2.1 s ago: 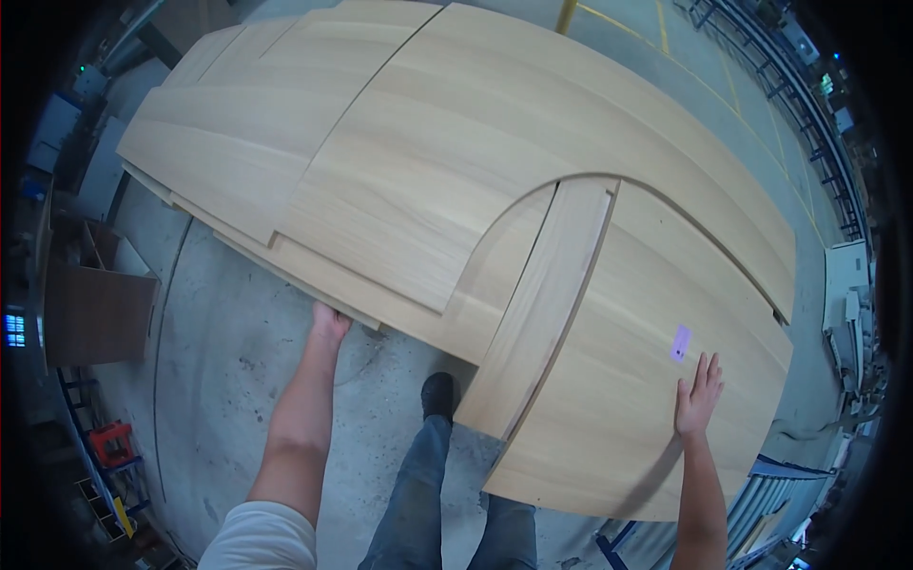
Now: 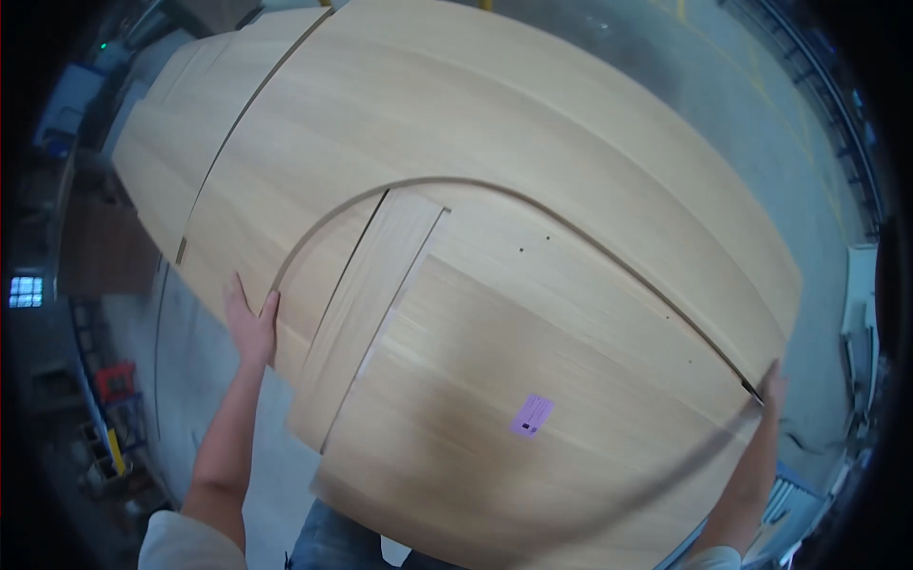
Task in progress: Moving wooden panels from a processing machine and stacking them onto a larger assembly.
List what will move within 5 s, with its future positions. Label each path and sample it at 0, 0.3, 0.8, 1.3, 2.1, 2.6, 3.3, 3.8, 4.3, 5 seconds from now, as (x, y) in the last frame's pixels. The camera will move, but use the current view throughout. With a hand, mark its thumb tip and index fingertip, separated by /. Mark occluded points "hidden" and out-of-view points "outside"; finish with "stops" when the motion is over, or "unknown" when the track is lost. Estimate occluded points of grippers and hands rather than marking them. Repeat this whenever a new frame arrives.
arch-cut wooden panel: (485, 107) (475, 105) (472, 90) (486, 77) stops
notched wooden panel with purple label: (535, 399) (535, 399) (535, 399) (531, 397) (573, 425) (556, 427) (538, 447) (488, 438) (488, 438) hidden
left hand: (278, 297)/(237, 275) (270, 301)/(231, 284) (276, 293)/(237, 281) (293, 451)/(320, 458) (280, 436)/(308, 433) (306, 439)/(312, 443) (297, 452)/(302, 435) outside (235, 514)/(241, 510) (162, 450)/(166, 448)
right hand: (767, 376)/(777, 365) (786, 352)/(777, 368) (793, 329)/(789, 339) (738, 475)/(729, 471) (730, 476)/(722, 473) (732, 472)/(723, 473) (628, 513)/(662, 496) (434, 541)/(463, 524) (267, 487)/(284, 478) (130, 361)/(137, 356)

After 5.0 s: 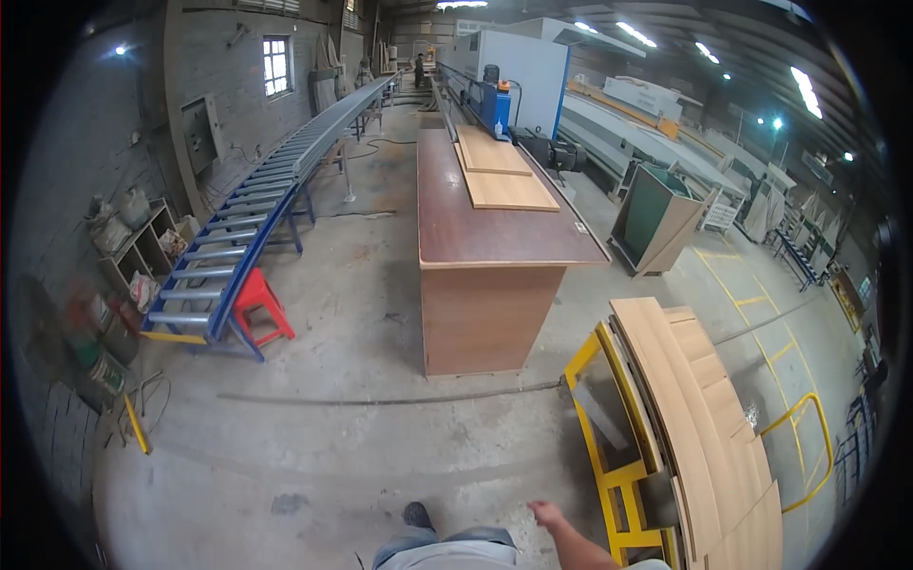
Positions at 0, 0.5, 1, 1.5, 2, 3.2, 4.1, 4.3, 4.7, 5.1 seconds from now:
long wooden panel with purple label: (489, 151) (489, 151) (489, 151) (489, 151) (483, 157) (482, 160) (474, 172) (476, 197) (449, 195) (440, 192)
left hand: (344, 543)/(344, 540) (376, 320)/(376, 321) (379, 252)/(382, 253) (385, 201)/(388, 203) (418, 163)/(420, 164) (458, 135)/(453, 134) (439, 148)/(432, 149) (441, 153)/(437, 162) (421, 151)/(414, 159) (440, 139)/(437, 148)
right hand: (529, 500)/(532, 501) (515, 415)/(518, 418) (470, 228)/(482, 225) (469, 222)/(485, 221) (463, 180)/(478, 177) (474, 188)/(478, 193) (496, 232)/(497, 245) (501, 235)/(498, 252) (457, 239)/(451, 254) (378, 269)/(368, 281)

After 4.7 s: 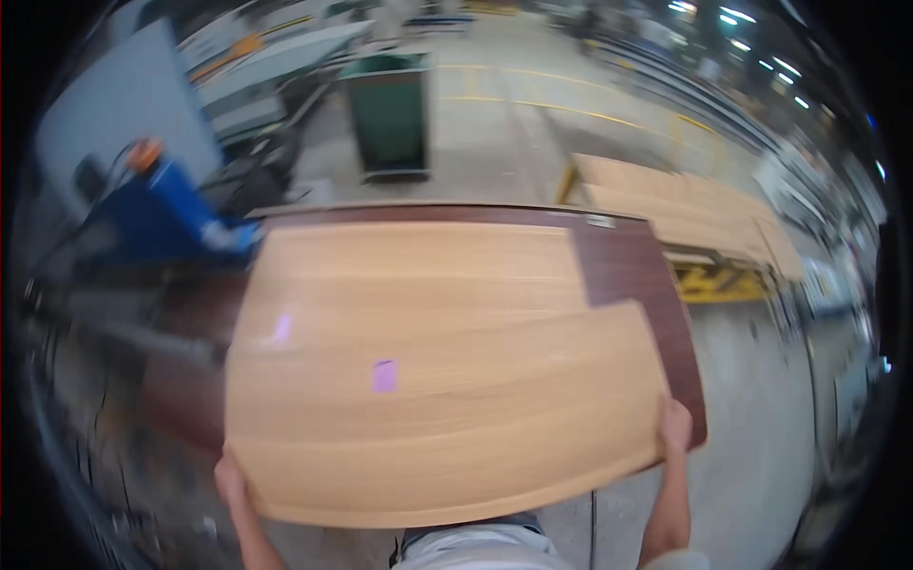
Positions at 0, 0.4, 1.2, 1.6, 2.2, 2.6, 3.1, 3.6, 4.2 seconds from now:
long wooden panel with purple label: (449, 413) (518, 440) (774, 414) (794, 360) (782, 308) (743, 261) (689, 211) (678, 204) (664, 202)
left hand: (221, 444)/(230, 460) (229, 397)/(238, 407) (730, 282)/(705, 289) (762, 269)/(744, 275) (740, 263)/(727, 269) (692, 246)/(681, 258) (632, 209)/(624, 223) (620, 205)/(611, 218) (589, 205)/(577, 216)
right hand: (659, 393)/(657, 403) (714, 472)/(701, 486) (751, 558)/(745, 555) (784, 506)/(777, 512) (813, 387)/(808, 397) (786, 302)/(784, 313) (738, 237)/(740, 247) (722, 223)/(725, 233) (718, 221)/(721, 231)

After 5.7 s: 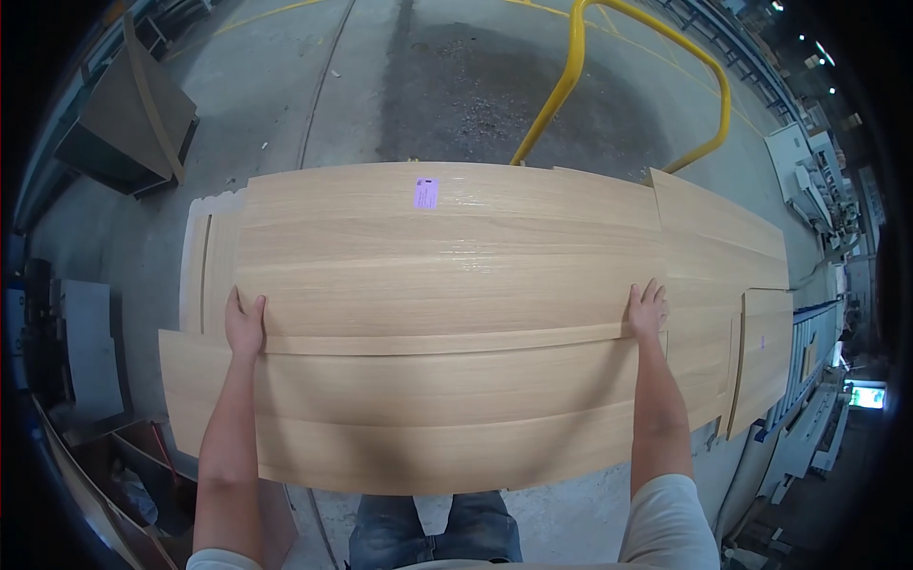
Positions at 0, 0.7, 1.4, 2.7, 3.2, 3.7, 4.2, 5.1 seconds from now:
wide wooden panel with corner label: (78, 492) (78, 492) (78, 492) (78, 492) (101, 514) outside outside outside
left hand: (260, 298)/(234, 287) (314, 392)/(278, 374) (364, 553)/(349, 542) outside outside outside outside outside
right hand: (633, 287)/(655, 281) (513, 380)/(532, 350) (442, 429)/(455, 392) (129, 535)/(117, 520) (118, 515)/(106, 494) outside outside outside

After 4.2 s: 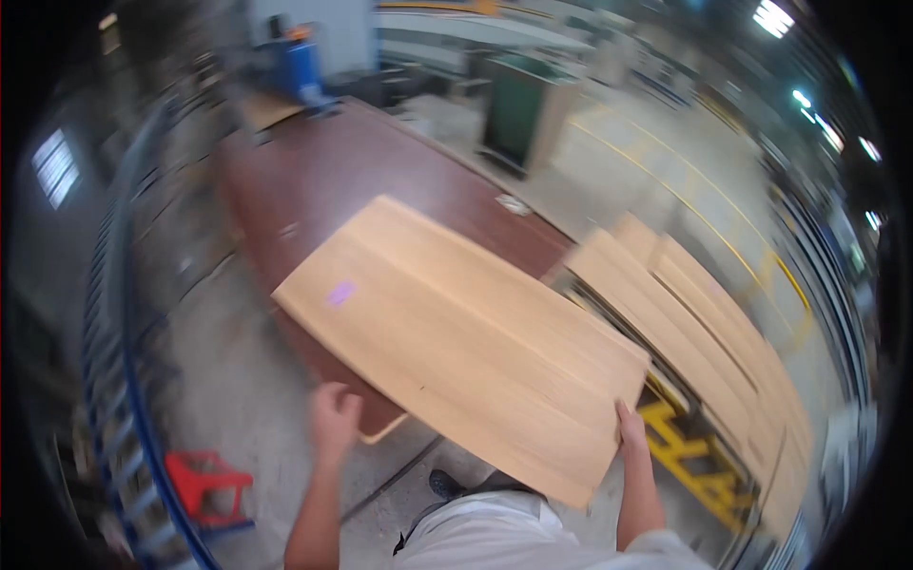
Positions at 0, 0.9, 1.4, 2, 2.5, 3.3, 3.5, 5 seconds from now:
wide wooden panel with corner label: (464, 342) (554, 388) (682, 394) (690, 372) (688, 376) (690, 374) (697, 376) (697, 360)
left hand: (348, 402)/(339, 392) (383, 295)/(356, 314) (587, 306)/(559, 315) (614, 316)/(593, 323) (617, 319)/(600, 325) (623, 329)/(608, 322) (635, 332)/(622, 324) (684, 360)/(674, 334)
right hand: (615, 397)/(607, 401) (681, 436)/(668, 449) (748, 444)/(737, 459) (745, 422)/(740, 438) (742, 407)/(738, 424) (739, 413)/(738, 423) (741, 419)/(746, 423) (742, 378)/(749, 377)

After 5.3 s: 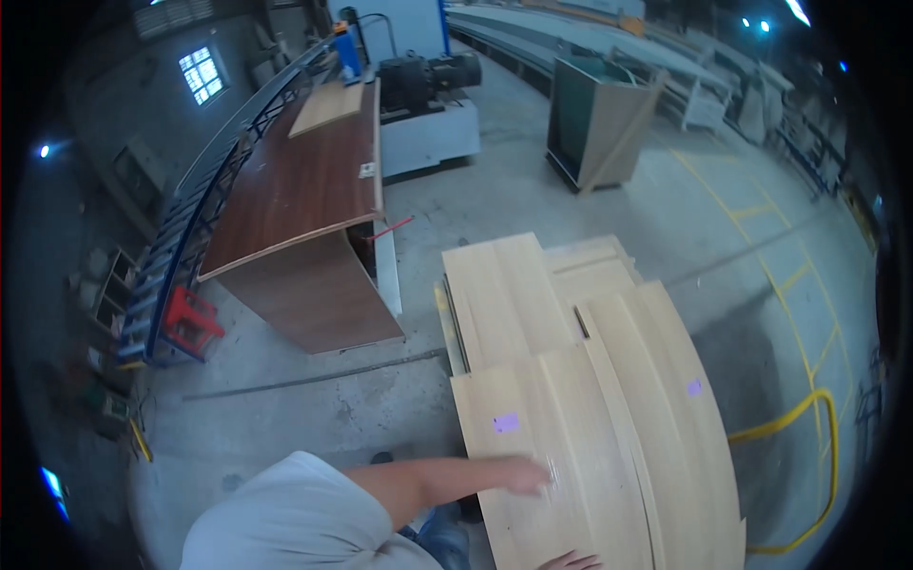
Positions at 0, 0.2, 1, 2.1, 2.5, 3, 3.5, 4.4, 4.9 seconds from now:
short wooden panel with drilled holes: (328, 105) (328, 105) (328, 105) (328, 105) (328, 105) (328, 105) (333, 106) (293, 136) (275, 158)
left hand: (533, 496)/(546, 480) (418, 493)/(426, 485) (229, 308)/(232, 300) (195, 253)/(200, 251) (225, 195)/(229, 193) (287, 122)/(291, 120) (337, 93)/(339, 94) (278, 129)/(277, 130) (268, 143)/(268, 149)
right hand: (580, 552)/(604, 559) (555, 544)/(578, 550) (333, 302)/(346, 283) (270, 233)/(283, 223) (273, 210)/(285, 203) (295, 155)/(307, 150) (302, 149)/(309, 149) (259, 192)/(260, 198) (300, 147)/(311, 145)

